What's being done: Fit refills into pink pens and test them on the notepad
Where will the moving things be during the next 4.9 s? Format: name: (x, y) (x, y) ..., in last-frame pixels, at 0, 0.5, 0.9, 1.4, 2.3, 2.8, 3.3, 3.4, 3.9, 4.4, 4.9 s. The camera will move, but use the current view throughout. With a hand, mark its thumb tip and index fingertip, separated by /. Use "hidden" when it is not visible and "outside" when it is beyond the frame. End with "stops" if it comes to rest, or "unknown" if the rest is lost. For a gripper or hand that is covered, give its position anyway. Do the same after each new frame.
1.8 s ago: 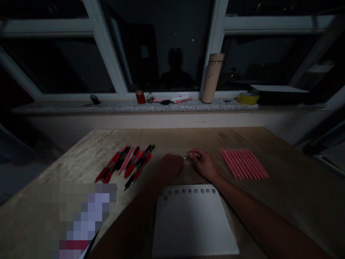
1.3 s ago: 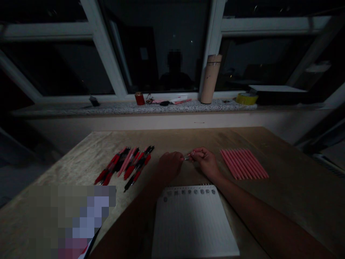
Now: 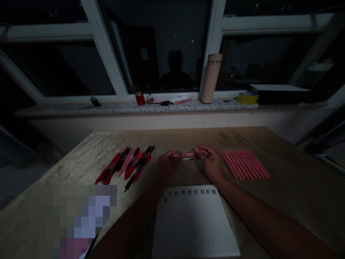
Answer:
pink pen barrel with clip: (183, 155) (188, 156) (187, 156) (184, 155) (186, 155) (191, 160) (191, 159) (191, 159) (190, 159) (189, 158) (173, 156)
white pen refill: (188, 159) (188, 159) (188, 159) (188, 159) (190, 152) (197, 142) (191, 148) (191, 149) (190, 149) (189, 146) (170, 137)
left hand: (184, 154)/(181, 155) (190, 162)/(188, 160) (192, 165)/(190, 165) (188, 158)/(187, 160) (188, 159)/(187, 160) (193, 165)/(191, 164) (193, 165)/(191, 166) (193, 165)/(191, 169) (192, 164)/(191, 169) (191, 162)/(190, 161) (173, 151)/(174, 147)
right hand: (196, 151)/(198, 148) (195, 150)/(195, 148) (191, 159)/(186, 155) (193, 156)/(187, 154) (197, 159)/(194, 159) (195, 149)/(194, 150) (192, 150)/(191, 154) (191, 151)/(192, 156) (191, 151)/(192, 158) (190, 153)/(188, 155) (188, 157)/(185, 160)

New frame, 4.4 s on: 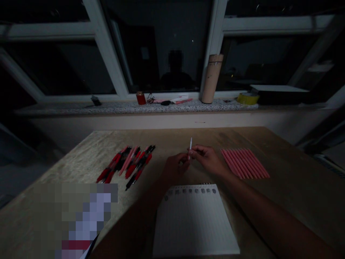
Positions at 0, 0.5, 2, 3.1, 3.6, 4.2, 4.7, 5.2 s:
pink pen barrel with clip: (189, 158) (173, 156) (189, 158) (184, 154) (173, 155) (178, 150) (188, 155) (187, 155)
white pen refill: (190, 145) (172, 136) (191, 147) (186, 143) (174, 136) (178, 139) (190, 144) (189, 144)
pink pen tip section: hidden hidden hidden hidden hidden (185, 145) (198, 123) (195, 125)
left hand: (191, 161)/(191, 161) (174, 150)/(174, 146) (190, 162)/(190, 158) (186, 157)/(186, 153) (174, 151)/(175, 146) (179, 153)/(180, 148) (188, 160)/(189, 155) (188, 160)/(188, 154)
right hand: (190, 152)/(188, 155) (188, 157)/(186, 159) (197, 136)/(194, 135) (190, 142)/(188, 141) (177, 159)/(178, 163) (184, 148)/(188, 152) (197, 127)/(196, 127) (194, 130)/(193, 129)

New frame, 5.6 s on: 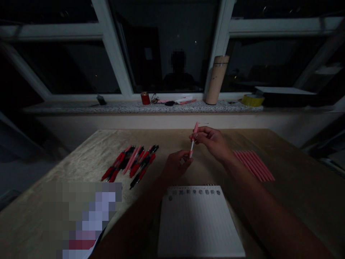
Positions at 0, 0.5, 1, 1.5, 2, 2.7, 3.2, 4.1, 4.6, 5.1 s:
pink pen tip section: (195, 130) (192, 134) (190, 138) (189, 139) (190, 141) stops
right hand: (195, 135)/(194, 134) (191, 139)/(192, 137) (188, 143)/(189, 143) (186, 145)/(190, 142) (192, 136)/(189, 135) (190, 140)/(193, 139) (189, 139)/(192, 139) (190, 140)/(194, 142) (188, 141)/(193, 144) (188, 141)/(190, 144)

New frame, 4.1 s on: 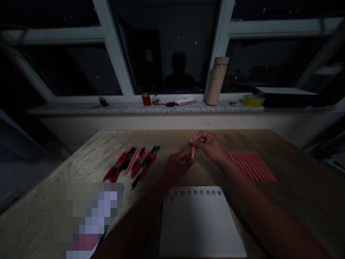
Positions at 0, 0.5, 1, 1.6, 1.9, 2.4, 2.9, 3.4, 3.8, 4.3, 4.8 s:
pink pen barrel with clip: (192, 155) (192, 155) (191, 154) (191, 155) (191, 155) (176, 145) (200, 143) (203, 151) stops
pink pen tip section: (194, 143) (193, 143) (192, 144) (190, 144) (190, 144) (166, 138) (199, 153) (199, 165) stops
left hand: (194, 160)/(194, 156) (196, 161)/(195, 157) (195, 161)/(192, 159) (195, 161)/(191, 160) (196, 162)/(191, 161) (181, 147)/(178, 149) (179, 146)/(182, 158) stops
right hand: (190, 141)/(195, 143) (189, 142)/(194, 144) (189, 142)/(191, 145) (189, 140)/(188, 142) (188, 141)/(188, 142) (183, 157)/(185, 157) (202, 128)/(199, 130) (204, 133)/(208, 143) (207, 130)/(208, 144) stops

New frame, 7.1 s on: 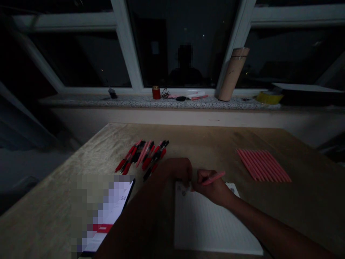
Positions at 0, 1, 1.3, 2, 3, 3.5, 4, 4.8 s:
pink pen barrel with clip: (213, 179) (211, 184) (213, 179) (212, 180) (212, 181) (220, 164) stops
left hand: (188, 188)/(191, 185) (188, 189)/(189, 183) (189, 190)/(189, 183) (187, 188)/(188, 183) (188, 189)/(188, 183) (201, 179)/(201, 181) (216, 186)/(211, 192) (218, 191)/(216, 194)
right hand: (191, 186)/(203, 188) (193, 189)/(203, 192) (194, 185)/(204, 189) (194, 187)/(204, 189) (193, 186)/(203, 190) (199, 166)/(206, 173) (229, 144)/(227, 162) (220, 143)/(216, 151)

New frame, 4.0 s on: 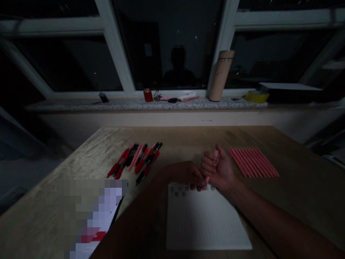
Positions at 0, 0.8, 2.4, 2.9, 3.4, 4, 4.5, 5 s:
pink pen barrel with clip: (212, 165) (209, 166) (216, 151) (240, 149) (243, 152) (215, 156) (209, 160) (216, 172)
left hand: (206, 186)/(203, 192) (208, 191)/(207, 194) (214, 178)/(211, 173) (213, 183)/(210, 184) (213, 183)/(210, 184) (216, 169)/(216, 174) (201, 160)/(200, 162) (207, 164)/(204, 168)
right hand: (218, 144)/(217, 162) (209, 143)/(205, 151) (214, 149)/(214, 151) (239, 149)/(241, 153) (240, 149)/(245, 152) (216, 156)/(212, 147) (216, 156)/(214, 157) (209, 167)/(211, 170)

